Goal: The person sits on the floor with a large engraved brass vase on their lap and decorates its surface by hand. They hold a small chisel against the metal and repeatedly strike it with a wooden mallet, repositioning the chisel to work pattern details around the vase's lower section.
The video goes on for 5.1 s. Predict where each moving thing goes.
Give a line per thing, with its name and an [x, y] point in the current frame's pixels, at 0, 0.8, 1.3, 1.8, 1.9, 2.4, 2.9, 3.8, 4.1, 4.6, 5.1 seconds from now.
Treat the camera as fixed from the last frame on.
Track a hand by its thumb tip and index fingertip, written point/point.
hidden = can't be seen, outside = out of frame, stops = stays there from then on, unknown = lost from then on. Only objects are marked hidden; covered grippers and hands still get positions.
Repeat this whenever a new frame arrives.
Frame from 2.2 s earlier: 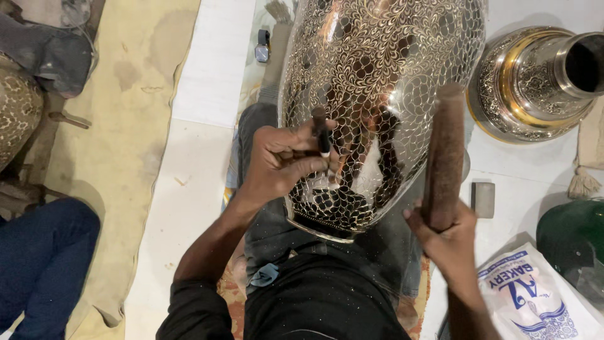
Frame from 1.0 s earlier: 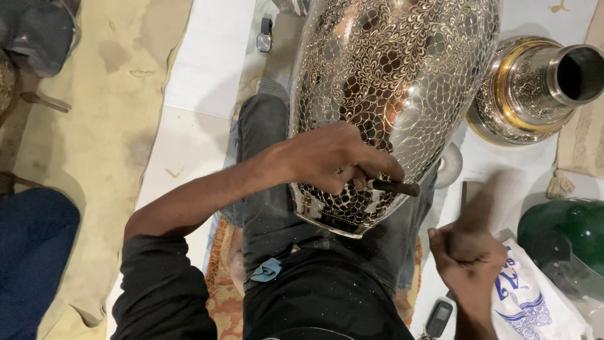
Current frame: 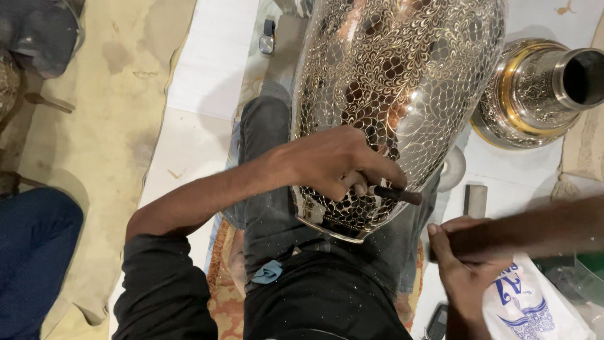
small dark metal chisel: [393, 195] [394, 192] [392, 192] [394, 192] [394, 190] [391, 188] [388, 183] [388, 179] [387, 179] [389, 181] [394, 189]
wooden stick mallet: [524, 232] [455, 198] [486, 224] [456, 211] [529, 246] [452, 213] [454, 203] [528, 219] [498, 203] [461, 207] [512, 234]
left hand: [354, 178]/[403, 183] [347, 174]/[401, 184] [357, 178]/[402, 182] [354, 175]/[406, 180] [348, 178]/[401, 180] [367, 173]/[407, 180] [346, 172]/[401, 176] [347, 173]/[399, 168] [351, 170]/[399, 165] [359, 168]/[403, 172] [365, 171]/[409, 179]
right hand: [433, 233]/[439, 246] [435, 222]/[452, 239] [445, 231]/[462, 232] [444, 227]/[458, 252] [446, 227]/[457, 246] [452, 236]/[465, 235] [452, 238]/[463, 239] [459, 229]/[476, 229] [452, 227]/[472, 229] [456, 236]/[471, 235] [456, 249]/[465, 246]

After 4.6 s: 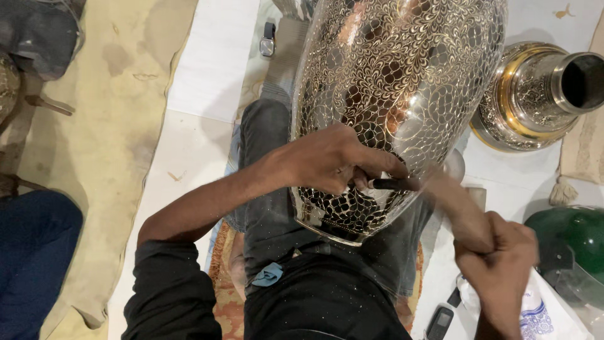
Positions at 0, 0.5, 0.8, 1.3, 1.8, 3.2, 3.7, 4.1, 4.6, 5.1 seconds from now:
small dark metal chisel: [389, 184] [393, 192] [376, 129] [252, 143] [283, 157] [324, 188] [327, 189] [322, 185] stops
wooden stick mallet: [460, 210] [510, 237] [478, 239] [419, 223] [481, 168] [318, 151] [323, 158] [271, 113] [287, 128] [291, 127]
left hand: [359, 171]/[403, 175] [364, 174]/[409, 183] [366, 146]/[381, 105] [266, 141]/[248, 122] [299, 169]/[289, 142] [330, 193]/[324, 176] [333, 194]/[329, 174] [334, 193]/[326, 174] [332, 192]/[323, 173] [334, 191]/[329, 175]
right hand: [455, 238]/[470, 237] [455, 252]/[464, 248] [405, 238]/[416, 238] [388, 230]/[388, 229] [417, 235]/[433, 222] [413, 170]/[413, 147] [413, 174]/[409, 149] [391, 164]/[383, 136] [405, 167]/[399, 142] [424, 181]/[404, 151]

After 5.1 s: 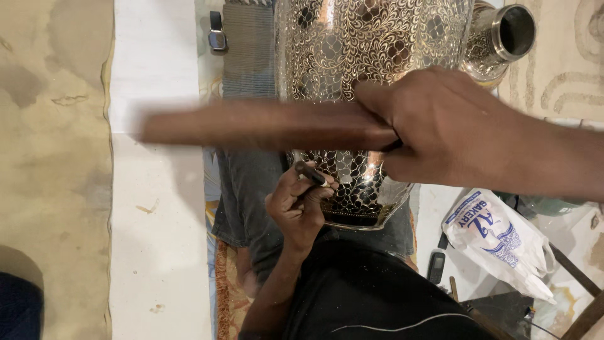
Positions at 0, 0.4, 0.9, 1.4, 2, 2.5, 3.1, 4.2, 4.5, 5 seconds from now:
small dark metal chisel: [312, 175] [314, 175] [318, 178] [321, 177] [320, 174] [323, 177] [323, 176] [328, 178] stops
wooden stick mallet: [269, 125] [263, 120] [313, 150] [315, 146] [290, 122] [271, 108] [302, 127] [320, 143] [326, 158] [330, 149]
left hand: [322, 178]/[316, 164] [320, 178]/[316, 164] [324, 180]/[313, 164] [327, 177]/[327, 171] [319, 178]/[313, 161] [327, 178]/[320, 160] [323, 178]/[322, 163] [324, 178]/[328, 166] [331, 180]/[335, 172] [324, 178]/[324, 164]
right hand: [413, 149]/[387, 124] [406, 147]/[393, 125] [419, 148]/[397, 119] [429, 148]/[406, 117] [420, 148]/[408, 120] [407, 151]/[396, 127] [434, 156]/[416, 135] [442, 157]/[424, 130] [446, 153]/[435, 139] [449, 151]/[437, 131]

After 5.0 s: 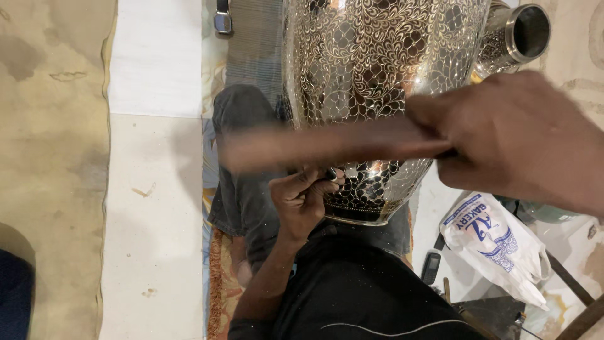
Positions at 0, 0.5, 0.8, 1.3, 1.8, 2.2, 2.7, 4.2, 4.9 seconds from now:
wooden stick mallet: [332, 143] [330, 139] [320, 68] [334, 139] [321, 129] [322, 129] [337, 146] [353, 151] [356, 148]
left hand: [324, 172]/[325, 158] [327, 173]/[332, 162] [330, 174]/[330, 159] [327, 170]/[333, 158] [330, 168]/[340, 162] [331, 171]/[339, 161] [323, 174]/[338, 165] [331, 170]/[343, 170] [323, 171]/[336, 163]
right hand: [453, 151]/[443, 130] [446, 156]/[432, 133] [405, 177]/[401, 129] [451, 181]/[442, 156] [434, 185]/[428, 161] [442, 182]/[440, 159] [449, 186]/[438, 153] [455, 189]/[453, 159] [468, 194]/[452, 156]

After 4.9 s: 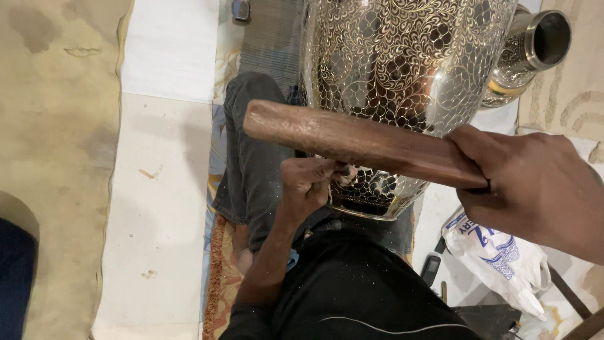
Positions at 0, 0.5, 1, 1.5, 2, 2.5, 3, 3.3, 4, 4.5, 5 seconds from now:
small dark metal chisel: [343, 170] [345, 169] [346, 168] [346, 171] [346, 168] [346, 165] [348, 158] stops
wooden stick mallet: [364, 144] [365, 145] [367, 140] [358, 145] [356, 154] [360, 133] [346, 76] [344, 87] [353, 122] [359, 129] [362, 130]
left hand: [330, 165]/[344, 158] [335, 160]/[349, 156] [332, 163]/[346, 153] [333, 163]/[346, 157] [334, 163]/[349, 162] [339, 159]/[350, 154] [341, 159]/[348, 148] [342, 163]/[348, 151] [338, 159]/[349, 149] stops
right hand: [475, 199]/[462, 159] [475, 192]/[467, 159] [480, 186]/[475, 161] [463, 185]/[465, 164] [460, 190]/[462, 166] [474, 185]/[465, 154] [443, 174]/[449, 146] [457, 178]/[464, 153] [454, 174]/[462, 148] [470, 172]/[466, 155] [465, 178]/[461, 150]

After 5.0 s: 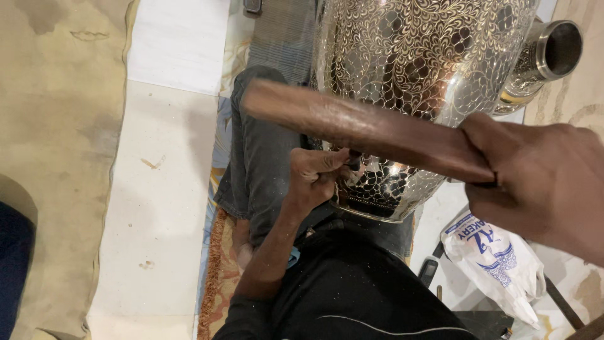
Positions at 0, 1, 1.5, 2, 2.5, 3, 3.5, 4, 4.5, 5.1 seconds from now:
small dark metal chisel: [355, 161] [358, 165] [362, 161] [364, 163] [329, 130] [346, 145] [357, 151] stops
wooden stick mallet: [368, 130] [374, 138] [374, 117] [377, 125] [402, 109] [418, 97] [381, 99] [377, 129] [353, 99] [357, 114]
left hand: [343, 157]/[354, 149] [340, 161]/[356, 153] [345, 162]/[357, 161] [340, 167]/[361, 155] [338, 152]/[333, 129] [344, 153]/[350, 135] [353, 154]/[360, 141] [348, 151]/[361, 149] [351, 149]/[360, 144] [354, 151]/[363, 148]
right hand: [469, 184]/[467, 156] [477, 191]/[479, 164] [468, 191]/[471, 158] [474, 194]/[481, 170] [441, 192]/[453, 176] [441, 189]/[451, 173] [468, 165]/[463, 122] [487, 158]/[487, 144] [463, 162]/[468, 139] [461, 162]/[465, 139]

